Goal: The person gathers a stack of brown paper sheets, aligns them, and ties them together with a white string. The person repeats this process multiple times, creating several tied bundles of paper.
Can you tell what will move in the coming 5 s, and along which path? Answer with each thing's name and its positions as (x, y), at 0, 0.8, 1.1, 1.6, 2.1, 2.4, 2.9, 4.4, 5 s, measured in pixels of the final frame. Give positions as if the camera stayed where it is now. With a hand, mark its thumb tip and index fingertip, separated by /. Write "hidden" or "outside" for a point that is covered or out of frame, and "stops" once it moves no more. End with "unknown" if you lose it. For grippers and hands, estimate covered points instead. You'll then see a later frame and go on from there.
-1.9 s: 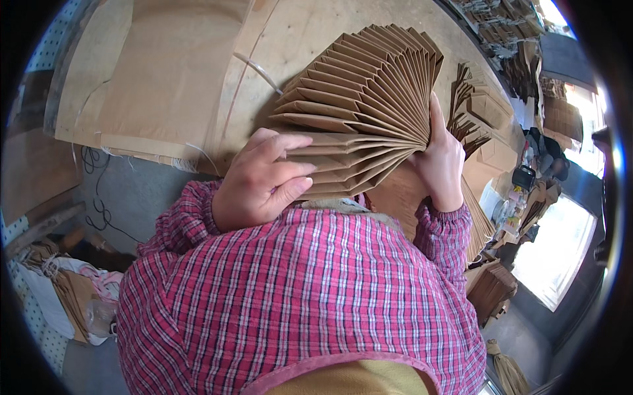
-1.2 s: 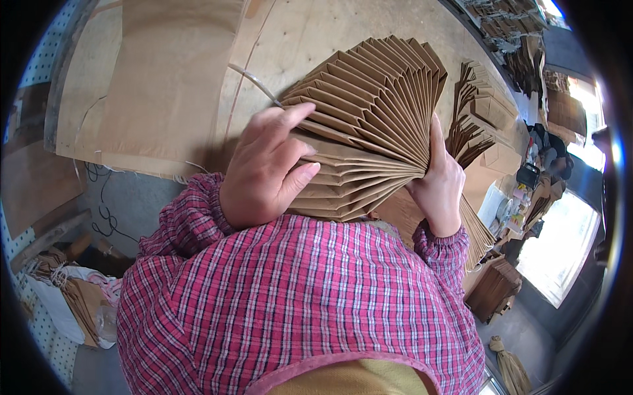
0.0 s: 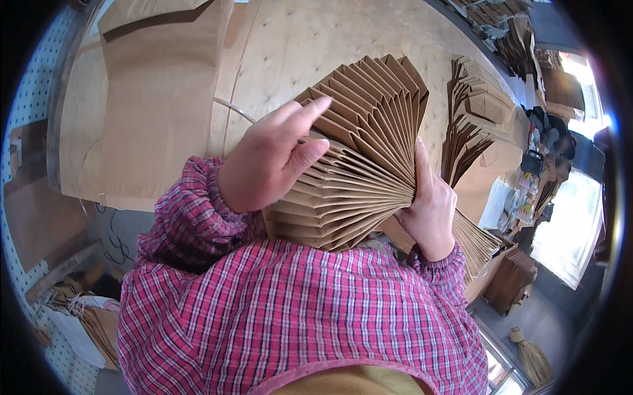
thick stack of brown paper bags: (391, 193) (389, 199) (388, 200) (388, 205) (389, 208) (388, 209) (395, 207) (333, 261) (263, 271)
a few brown paper bags with white handles: hidden hidden hidden hidden hidden hidden (368, 114) (426, 148) (426, 148)
left hand: (326, 144)/(328, 106) (352, 132)/(345, 99) (345, 126)/(337, 107) (363, 115)/(363, 94) (368, 119)/(364, 98) (376, 114)/(360, 107) (363, 223)/(401, 167) (338, 190)/(309, 166) (392, 150)/(354, 115)
right hand: (392, 199)/(421, 135) (385, 204)/(419, 145) (385, 206)/(416, 148) (386, 209)/(413, 154) (386, 212)/(413, 156) (388, 213)/(415, 157) (424, 197)/(431, 174) (305, 323)/(304, 310) (239, 379)/(248, 355)

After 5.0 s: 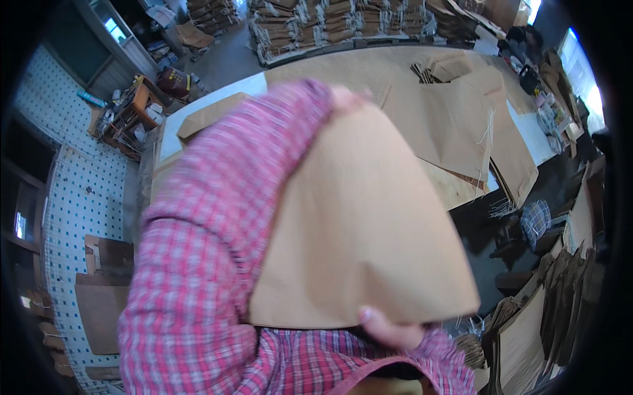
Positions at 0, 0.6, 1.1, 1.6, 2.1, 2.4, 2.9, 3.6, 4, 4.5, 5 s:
thick stack of brown paper bags: (356, 222) (231, 162) (243, 197) (247, 212) (247, 208) (252, 209) (247, 198) (228, 178) (233, 176) (236, 176) (217, 168)
left hand: (374, 94)/(357, 107) (176, 176)/(180, 191) (193, 219)/(205, 225) (184, 217)/(197, 219) (189, 227)/(206, 235) (195, 236)/(209, 234) (188, 237)/(195, 240) (229, 211)/(225, 200) (229, 224)/(225, 210) (229, 224)/(225, 209) (212, 223)/(206, 208)
right hand: (357, 312)/(361, 271) (275, 141)/(281, 132) (292, 176)/(289, 183) (304, 183)/(301, 191) (303, 190)/(299, 202) (312, 195)/(302, 202) (317, 175)/(320, 181) (248, 210)/(249, 197) (237, 167)/(252, 158) (243, 163)/(257, 153) (254, 199)/(246, 188)

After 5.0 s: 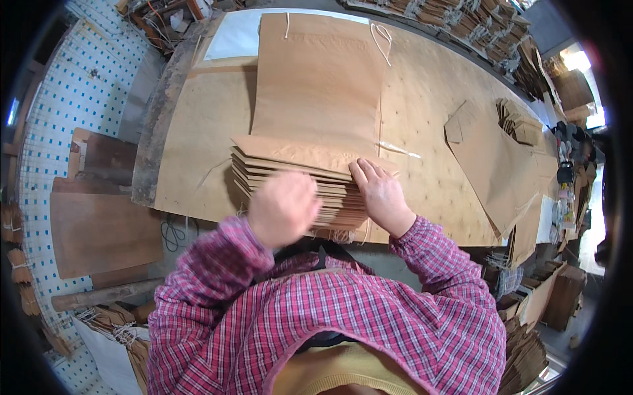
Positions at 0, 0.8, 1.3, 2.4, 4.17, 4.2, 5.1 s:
thick stack of brown paper bags: (315, 114) (318, 135) (317, 132) (322, 126) (373, 124) stops
translucent white plastic string: (398, 149) (398, 149) (398, 149) (398, 149) (392, 127) (392, 125) (362, 128)
left hand: (320, 203)/(320, 182) (262, 160)/(247, 146) (256, 197)/(243, 175) (272, 128)/(250, 136) (223, 99)/(214, 109) (243, 86)/(232, 97) (347, 127)/(345, 127)
right hand: (361, 181)/(358, 165) (361, 170)/(374, 161) (360, 201)/(375, 184) (354, 139)/(366, 150) (363, 144)/(364, 148) (363, 144)/(363, 148) (361, 136)/(362, 140)

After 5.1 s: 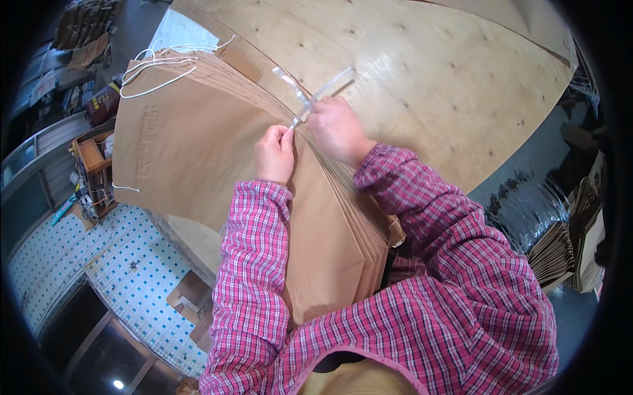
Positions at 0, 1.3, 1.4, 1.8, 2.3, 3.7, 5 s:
translucent white plastic string: (300, 115) (288, 127) (286, 133) (303, 150) (290, 132) (299, 139) hidden
left hand: (288, 132)/(287, 133) (281, 130)/(289, 127) (281, 128)/(289, 127) (291, 141)/(290, 140) (279, 139)/(279, 136) (264, 131)/(275, 149) (309, 150)/(319, 159)
right hand: (309, 127)/(316, 127) (303, 129)/(302, 120) (302, 142)/(303, 137) (296, 122)/(295, 122) (300, 110)/(296, 115) (317, 127)/(327, 129) (303, 153)/(314, 152)

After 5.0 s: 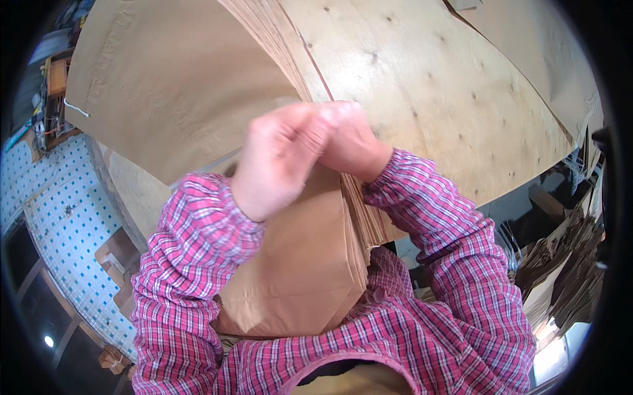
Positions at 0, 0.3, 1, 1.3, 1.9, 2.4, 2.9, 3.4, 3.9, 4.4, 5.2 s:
thick stack of brown paper bags: (232, 133) (232, 133) (232, 133) (232, 133) (232, 133) (232, 133) (232, 133) (256, 138) (174, 158) (181, 182) (234, 186)
translucent white plastic string: hidden (308, 116) (317, 115) (317, 112) (309, 122) (298, 124) (307, 116) (301, 126) (209, 152) (213, 140) (213, 140)
left hand: (324, 122)/(326, 138) (303, 121)/(303, 114) (319, 114)/(315, 116) (315, 106)/(314, 119) (295, 115)/(298, 114) (294, 112)/(296, 113) (295, 133)/(298, 128) (258, 167)/(257, 158) (162, 211)/(153, 182) (200, 270)/(188, 235) (437, 205)/(463, 176)
right hand: (294, 126)/(307, 129) (307, 103)/(307, 120) (320, 76)/(318, 94) (340, 92)/(336, 95) (336, 164)/(332, 163) (303, 112)/(291, 106) (318, 109)/(315, 102) (302, 114)/(313, 82) (202, 157)/(225, 109) (252, 188)/(256, 175) (405, 249)/(404, 246)

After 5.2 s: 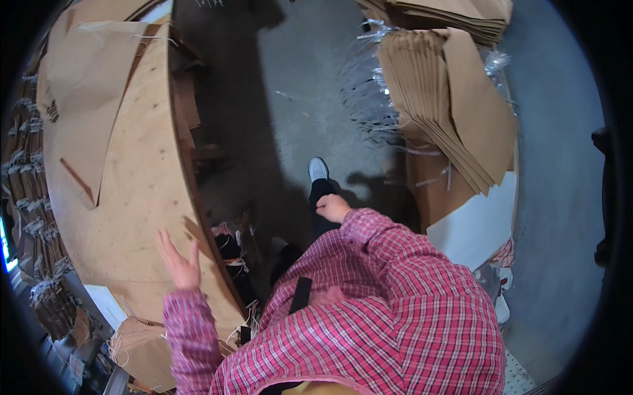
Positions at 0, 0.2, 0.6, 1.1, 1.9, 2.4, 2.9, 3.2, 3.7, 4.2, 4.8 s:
a few brown paper bags with white handles: (84, 109) (84, 109) (84, 109) (84, 109) (84, 109) (84, 109) (97, 107) (92, 105) (87, 99) hidden (120, 12)
translucent white plastic string: (285, 96) (285, 96) (301, 99) (292, 124) (188, 182) (129, 208) (117, 205) stops
left hand: (192, 243)/(163, 229) (177, 187)/(147, 176) (168, 179)/(148, 173) (178, 191)/(150, 182) (128, 268)/(133, 262) (169, 348)/(176, 338) (181, 175)/(169, 174) (178, 171)/(179, 169) (139, 117)/(160, 110) (81, 151)/(84, 143) (109, 61)/(115, 65)
right hand: (318, 211)/(319, 208) (336, 172)/(337, 175) (322, 108)/(322, 109) (291, 144)/(293, 142) (286, 98)/(285, 98) (128, 157)/(115, 165) (137, 34)/(146, 18) (131, 33)/(136, 32) (120, 41)/(120, 40) unknown

